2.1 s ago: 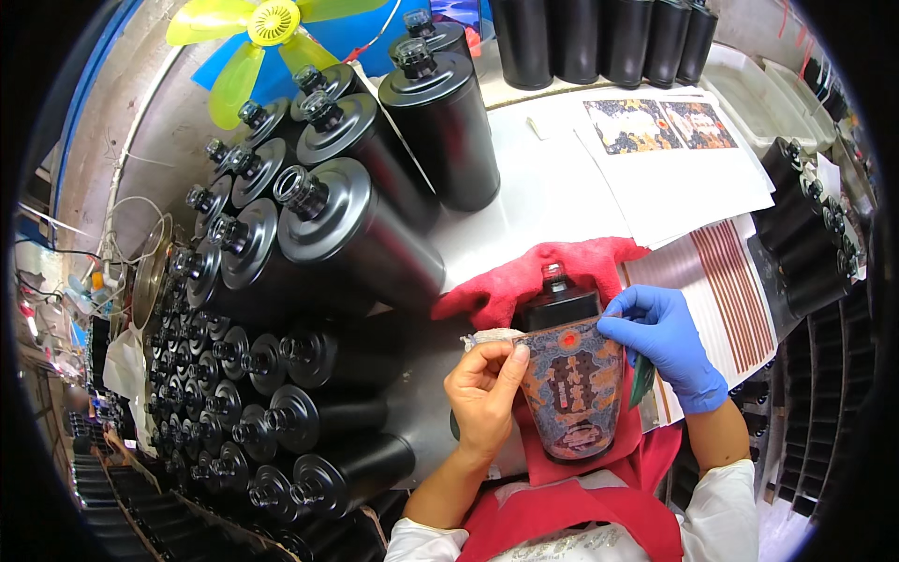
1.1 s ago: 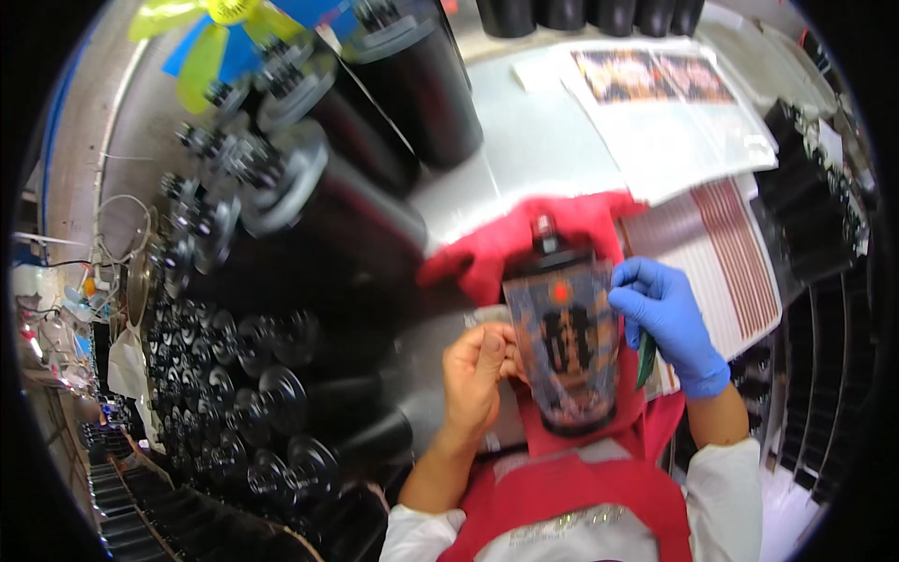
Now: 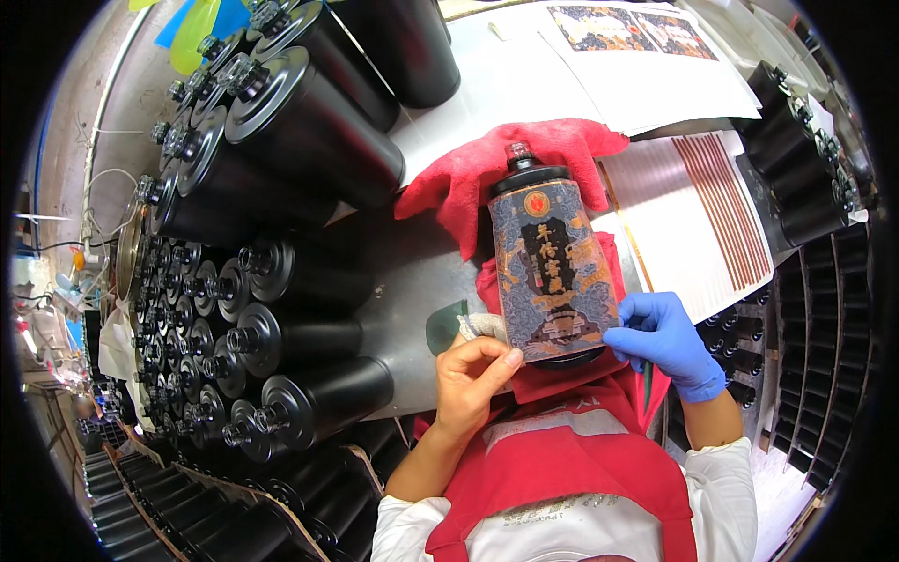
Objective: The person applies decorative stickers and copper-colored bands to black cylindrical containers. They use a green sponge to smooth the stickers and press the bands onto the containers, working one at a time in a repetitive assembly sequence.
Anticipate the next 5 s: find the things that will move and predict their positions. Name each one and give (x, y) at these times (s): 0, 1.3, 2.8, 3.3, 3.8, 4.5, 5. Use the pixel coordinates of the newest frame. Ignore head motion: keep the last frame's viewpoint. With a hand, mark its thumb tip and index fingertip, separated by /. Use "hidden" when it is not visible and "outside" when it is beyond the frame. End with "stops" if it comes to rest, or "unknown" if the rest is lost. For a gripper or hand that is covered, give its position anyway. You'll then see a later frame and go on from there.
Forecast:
green smoothing sponge: (648, 382) (634, 292) (618, 325) (635, 315) (653, 324) (658, 284) (660, 250)
left hand: (513, 356)/(512, 361) (497, 253)/(494, 241) (557, 278)/(484, 215) (525, 291)/(483, 218) (512, 349)/(473, 258) (532, 296)/(466, 213) (470, 341)/(439, 308)
right hand: (605, 335)/(612, 336) (596, 238)/(591, 230) (571, 276)/(578, 174) (590, 265)/(584, 184) (605, 326)/(585, 205) (568, 300)/(572, 190) (645, 289)/(635, 251)

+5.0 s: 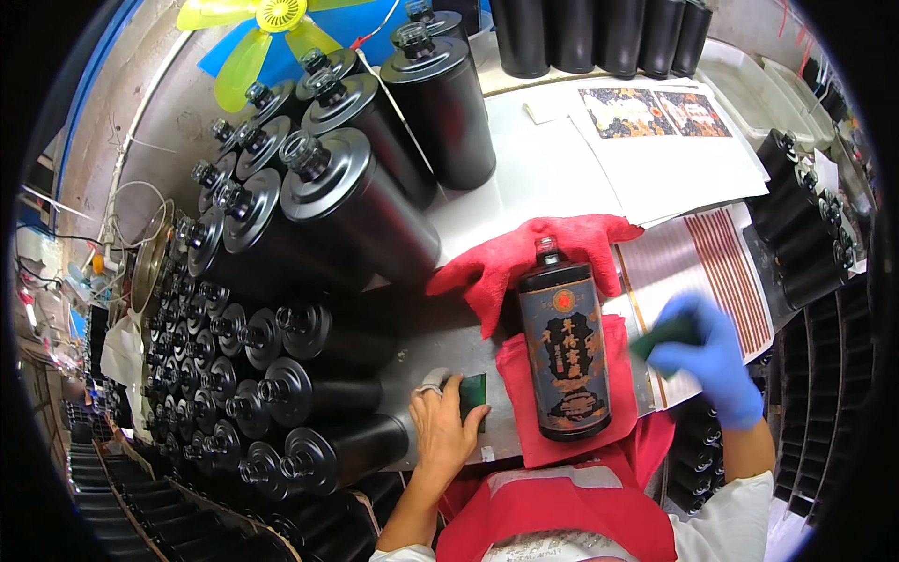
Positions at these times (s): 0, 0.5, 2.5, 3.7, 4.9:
black glass bottle: (563, 346) (563, 346) (554, 347) (517, 351) (560, 350)
decorative patterned sticker: (567, 354) (567, 354) (556, 354) (512, 354) (565, 359)
green smoothing sponge: (666, 337) (563, 385) (609, 340) (604, 312) (587, 448)
green rounded scraper: (472, 399) (446, 411) (503, 374) (470, 385) (470, 396)
left hand: (484, 407)/(458, 375) (454, 405)/(441, 387) (510, 362)/(497, 347) (465, 376)/(455, 366) (557, 427)/(507, 378)
right hand: (650, 372)/(644, 338) (591, 401)/(570, 398) (615, 332)/(617, 305) (613, 322)/(624, 297) (610, 457)/(608, 445)

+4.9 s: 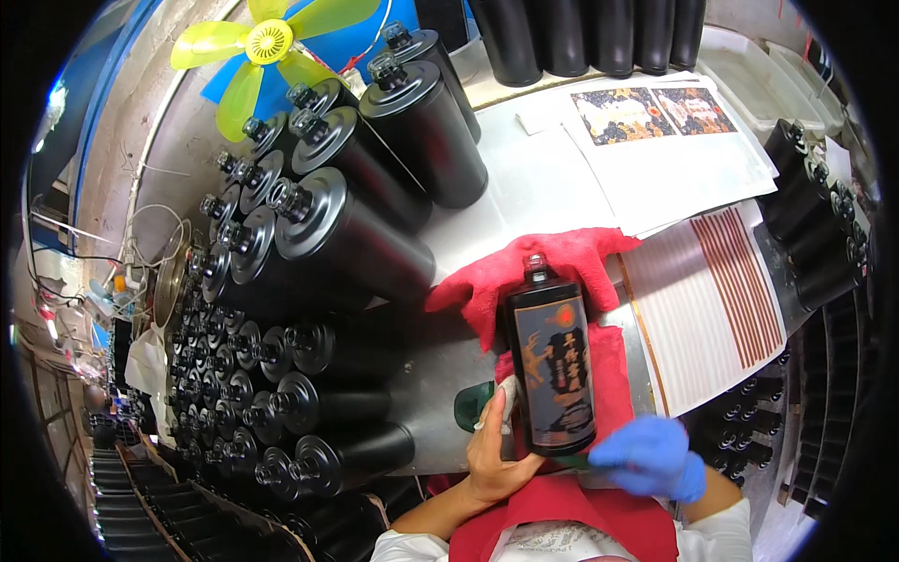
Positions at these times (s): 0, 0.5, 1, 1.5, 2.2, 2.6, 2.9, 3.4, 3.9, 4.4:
black glass bottle: (551, 362) (552, 361) (554, 358) (559, 358) (540, 344) (535, 359) (539, 364) (548, 364) (550, 362) (555, 361)
decorative patterned sticker: (558, 371) (568, 368) (570, 365) (575, 364) (543, 344) (534, 361) (544, 366) (555, 367) (565, 369) (565, 367)
green smoothing sponge: (573, 459) (591, 344) (559, 247) (542, 481) (558, 426) (679, 452) (654, 448) (671, 481) (729, 418) (693, 401)
copper-colored band: (643, 337) (643, 337) (643, 337) (643, 337) (643, 337) (643, 337) (643, 337) (664, 352) (624, 358) (641, 335)
left hand: (550, 437)/(499, 390) (561, 441)/(514, 405) (563, 445)/(523, 404) (564, 441)/(492, 400) (534, 440)/(466, 395) (551, 430)/(501, 365) (548, 429)/(509, 381) (556, 431)/(516, 382) stops
right hand: (597, 469)/(592, 458) (594, 353)/(592, 329) (561, 258)/(559, 235) (573, 493)/(549, 492) (569, 476)/(554, 457) (690, 437)/(679, 433) (663, 407)/(661, 411) (675, 446)/(660, 435) (776, 342)/(704, 369) (657, 372)/(660, 349)

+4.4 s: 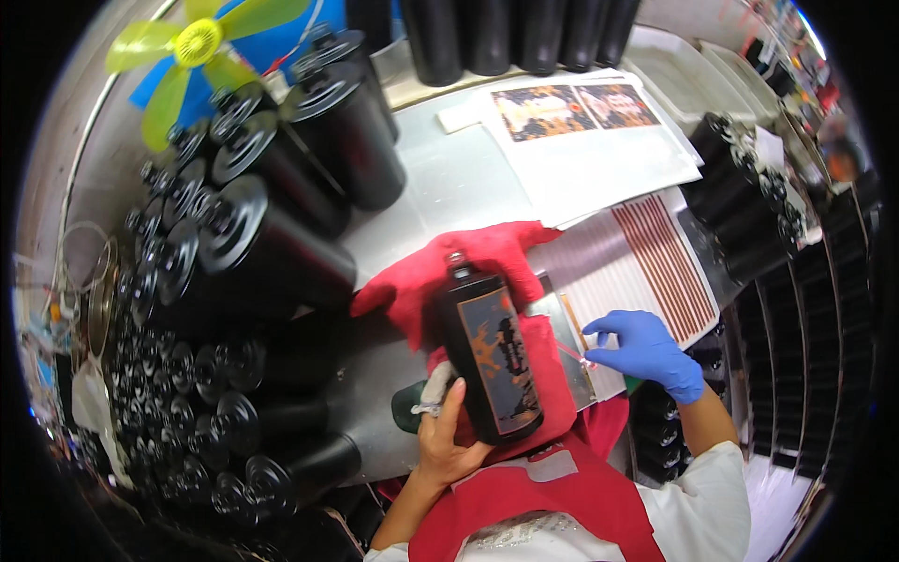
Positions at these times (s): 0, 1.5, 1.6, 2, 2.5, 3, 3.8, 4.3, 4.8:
decorative patterned sticker: (500, 360) (509, 381) stops
green smoothing sponge: (632, 381) (753, 396) (754, 389) (762, 372) (640, 383) (736, 334) (701, 327) (668, 320) (670, 337)
copper-colored band: (573, 323) (657, 486) (663, 479) (664, 456) (635, 348) (627, 389) (600, 382) (562, 305) (519, 348)
left hand: (498, 422)/(459, 379) (662, 427)/(636, 437) (639, 443)/(633, 438) (642, 436)/(632, 431) (628, 358)/(624, 348) (588, 366)/(576, 359) (549, 383)/(529, 373) (471, 353)/(452, 332) (462, 372)/(448, 370)
right hand: (592, 357)/(593, 335) (683, 457)/(679, 462) (689, 445)/(686, 449) (685, 412)/(686, 416) (617, 342)/(597, 311) (720, 324)/(677, 275) (640, 352)/(634, 343) (628, 291)/(625, 283) (615, 310)/(615, 310)

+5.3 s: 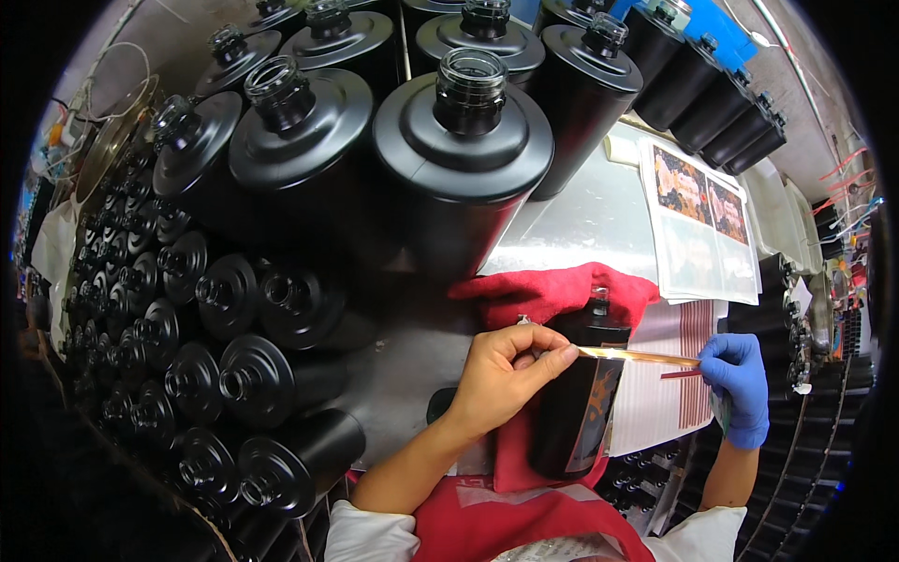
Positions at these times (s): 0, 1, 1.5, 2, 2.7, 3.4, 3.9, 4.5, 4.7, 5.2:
black glass bottle: (579, 393) (579, 393) (579, 393) (567, 376) (532, 381) (535, 385) (544, 386) stops
decorative patterned sticker: (597, 407) (597, 407) (597, 407) (587, 374) (536, 392) (512, 393) hidden hidden hidden hidden
green smoothing sponge: (718, 407) (716, 391) (701, 371) (694, 375) (695, 373) (674, 387) (678, 391) (676, 379) (686, 391) (665, 382)
copper-colored band: (636, 357) (627, 342) (621, 341) (602, 333) (605, 336) (592, 338) (596, 342) (594, 338) (606, 342) (587, 340)
left hand: (568, 354)/(567, 352) (555, 329)/(547, 322) (561, 326)/(538, 323) (612, 479)/(620, 414) (574, 459)/(590, 445) (569, 456)/(584, 437) (560, 455)/(584, 437) (569, 477)/(576, 441) (568, 477)/(576, 441) (570, 484)/(572, 441)
right hand: (701, 363)/(701, 369) (691, 347)/(691, 351) (681, 343)/(682, 347) (666, 332)/(663, 340) (664, 334)/(658, 336) (634, 344)/(628, 342) (633, 357)/(627, 356) (637, 335)/(631, 341) (642, 350)/(634, 353) (628, 339)/(623, 340)

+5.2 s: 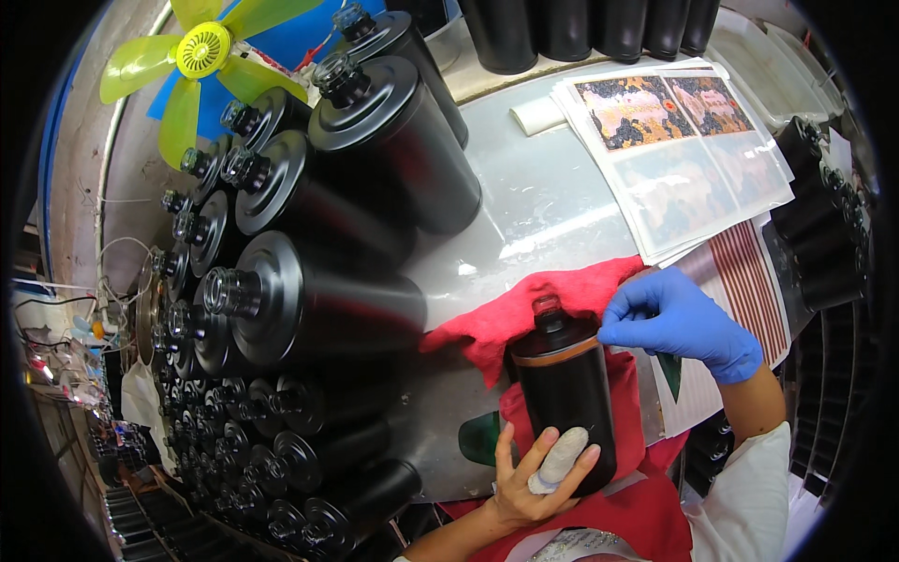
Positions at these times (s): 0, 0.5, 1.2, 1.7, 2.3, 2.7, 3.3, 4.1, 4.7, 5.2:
decorative patterned sticker: hidden hidden hidden hidden hidden hidden hidden hidden (554, 405) (529, 404)
green smoothing sponge: (670, 374) (663, 379) (628, 409) (630, 419) (631, 415) (667, 389) (665, 390) (617, 352) (624, 348) (630, 349)
copper-colored band: (558, 355) (556, 353) (551, 356) (549, 356) (552, 354) (566, 351) (563, 340) (540, 338) (545, 329) (545, 336)
left hand: (597, 493)/(590, 450) (605, 475)/(602, 443) (541, 352)/(484, 305) (548, 354)/(492, 305) (551, 352)/(493, 304) (555, 350)/(492, 302) (537, 335)/(482, 291) (604, 471)/(560, 425) (574, 474)/(509, 414) (593, 472)/(601, 454)
right hand: (606, 339)/(608, 338) (603, 335)/(609, 336) (573, 357)/(586, 346) (573, 361)/(581, 355) (581, 352)/(589, 351) (623, 325)/(627, 330) (672, 380)/(664, 351) (622, 346)/(630, 302) (630, 339)/(634, 301) (636, 334)/(640, 298)

